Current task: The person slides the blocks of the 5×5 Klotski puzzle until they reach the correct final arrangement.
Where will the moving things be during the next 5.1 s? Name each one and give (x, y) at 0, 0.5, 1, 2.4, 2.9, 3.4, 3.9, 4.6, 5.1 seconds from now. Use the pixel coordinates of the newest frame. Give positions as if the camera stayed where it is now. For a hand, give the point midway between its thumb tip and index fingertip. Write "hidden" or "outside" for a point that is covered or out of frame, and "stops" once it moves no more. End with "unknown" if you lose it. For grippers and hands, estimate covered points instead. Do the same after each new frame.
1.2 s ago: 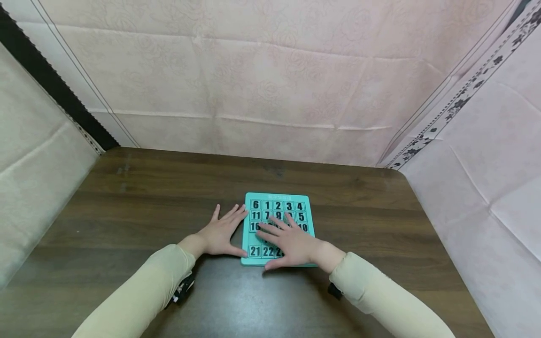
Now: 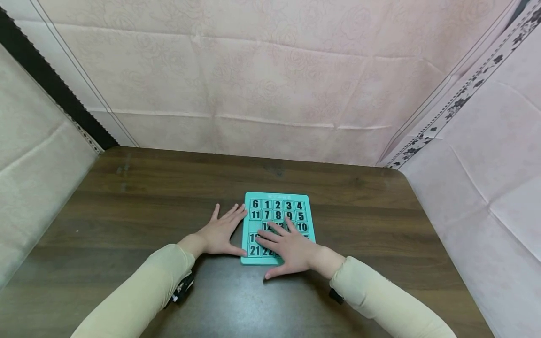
teal tile number 11: (255, 215) (255, 216) hidden (255, 227) stops
teal tile number 6: (255, 204) (255, 204) (255, 204) (255, 204) (255, 208) (255, 212) stops
right hand: (257, 256) (256, 236) unknown

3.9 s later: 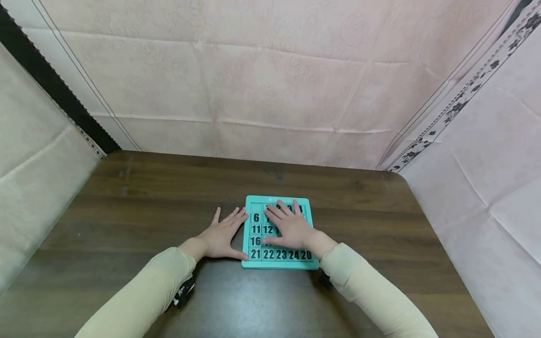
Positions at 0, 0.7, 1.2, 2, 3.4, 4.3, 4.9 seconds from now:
teal tile number 2: (278, 207) hidden hidden (277, 208) (267, 208) stops

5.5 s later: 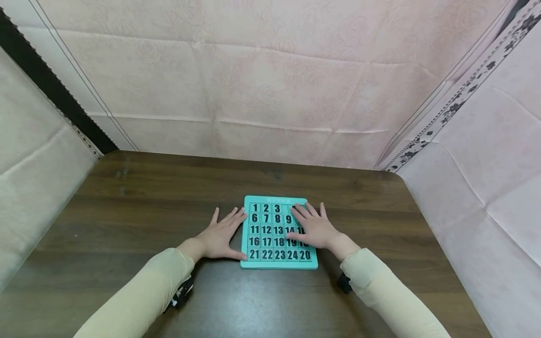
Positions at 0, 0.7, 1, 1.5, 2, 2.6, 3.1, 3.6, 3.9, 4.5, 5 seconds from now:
teal tile number 10: hidden hidden (301, 230) (301, 230) (301, 230) (301, 230) (301, 230) (300, 220) stops
teal tile number 15: hidden hidden hidden hidden hidden hidden (304, 242) (304, 242) (304, 242) (304, 242) (302, 231)
right hand: (288, 221) (282, 222) (290, 230) (293, 232) (292, 224) (294, 232) (297, 245) (295, 235) (295, 235) (300, 257) (299, 248)

